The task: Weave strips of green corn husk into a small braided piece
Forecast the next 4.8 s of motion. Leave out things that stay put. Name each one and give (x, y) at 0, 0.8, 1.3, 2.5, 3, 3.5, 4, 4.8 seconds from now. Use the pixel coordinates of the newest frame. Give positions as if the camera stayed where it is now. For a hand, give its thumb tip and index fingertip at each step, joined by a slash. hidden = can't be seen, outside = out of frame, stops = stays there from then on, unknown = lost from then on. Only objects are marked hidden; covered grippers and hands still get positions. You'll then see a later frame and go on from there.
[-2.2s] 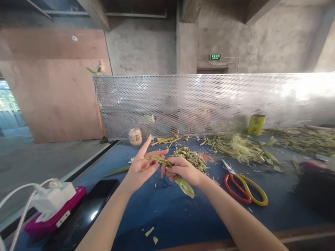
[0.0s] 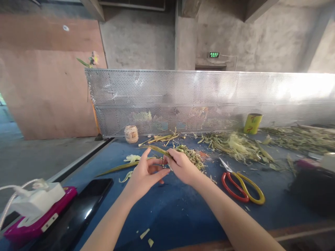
bunch of green corn husk strips: (167, 155) (164, 161) stops
left hand: (167, 167)/(150, 146) (169, 174)/(145, 156) (164, 171)/(146, 158) (165, 171)/(149, 155) (159, 168)/(134, 151) (161, 169)/(142, 150) (161, 168)/(136, 150) (157, 166)/(125, 148)
right hand: (167, 157)/(169, 164) (165, 163)/(165, 169) (166, 163)/(163, 169) (162, 164)/(163, 168) (162, 165)/(163, 170) (164, 162)/(166, 166) stops

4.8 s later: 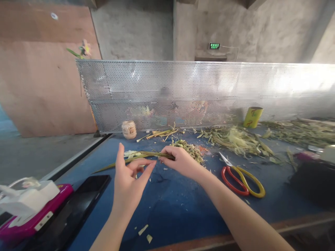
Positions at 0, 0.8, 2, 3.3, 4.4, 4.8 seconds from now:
bunch of green corn husk strips: (164, 155) (163, 158) (159, 163) (157, 160) (162, 159) (159, 163)
left hand: (155, 162)/(120, 144) (156, 165)/(130, 143) (153, 159)/(135, 137) (151, 161)/(138, 140) (144, 156)/(120, 137) (157, 162)/(130, 144)
right hand: (162, 159)/(163, 162) (162, 165)/(165, 170) (161, 168)/(154, 155) (155, 156)/(156, 157) (162, 157)/(157, 159) (159, 159)/(153, 162)

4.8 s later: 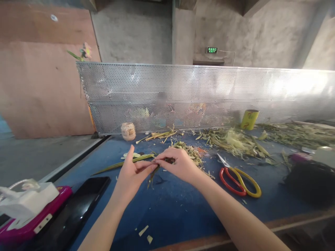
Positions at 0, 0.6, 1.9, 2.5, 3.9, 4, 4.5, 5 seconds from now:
left hand: (157, 163)/(131, 146) (153, 162)/(134, 141) (153, 163)/(141, 143) (152, 166)/(152, 164) (155, 164)/(136, 141) (155, 165)/(139, 142) (157, 169)/(157, 167) (156, 163)/(141, 144)
right hand: (159, 160)/(154, 163) (158, 158)/(157, 159) (157, 167)/(154, 164) (160, 162)/(158, 165) (159, 164)/(157, 167) stops

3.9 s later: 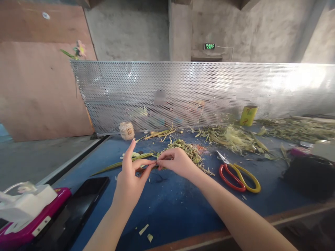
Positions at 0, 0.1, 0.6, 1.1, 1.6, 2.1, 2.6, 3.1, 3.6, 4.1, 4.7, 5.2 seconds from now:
left hand: (153, 164)/(134, 140) (153, 164)/(136, 142) (155, 168)/(156, 166) (154, 162)/(139, 143) (155, 165)/(141, 145) (154, 164)/(141, 148) (154, 166)/(144, 149) (155, 166)/(146, 149) (155, 165)/(146, 150) (152, 164)/(144, 151) (154, 163)/(145, 151) (153, 164)/(142, 151)
right hand: (157, 163)/(156, 166) (157, 163)/(156, 165) (156, 162)/(155, 161) (156, 162)/(154, 163) (156, 164)/(154, 166) (157, 163)/(157, 164) (157, 162)/(153, 166) (155, 161)/(155, 163) (155, 162)/(154, 163) (154, 160)/(151, 159) (155, 163)/(155, 166) (156, 165)/(153, 165)

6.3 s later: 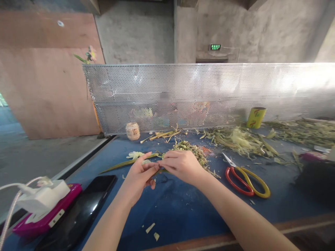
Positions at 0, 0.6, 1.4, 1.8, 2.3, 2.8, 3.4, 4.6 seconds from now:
bunch of green corn husk strips: (161, 169) (162, 169) (165, 169) (166, 173) (167, 174) (166, 171) (167, 180) (170, 169)
left hand: (161, 164)/(152, 151) (158, 162)/(150, 153) (157, 168)/(156, 158) (160, 171)/(156, 162) (161, 173)/(156, 171) (158, 164)/(152, 162) (158, 166)/(150, 161) (157, 160)/(151, 146)
right hand: (163, 164)/(160, 165) (162, 165)/(159, 166) (165, 159)/(166, 163) (165, 160)/(169, 164) (167, 160)/(172, 164) (166, 155)/(171, 160) (163, 175)/(158, 182) (164, 161)/(163, 162)

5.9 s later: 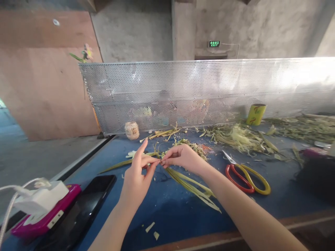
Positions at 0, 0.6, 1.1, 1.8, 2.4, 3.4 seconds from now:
left hand: (156, 162)/(146, 140) (159, 164)/(157, 154) (164, 162)/(152, 147) (162, 163)/(153, 149) (165, 166)/(161, 153) (161, 162)/(148, 143)

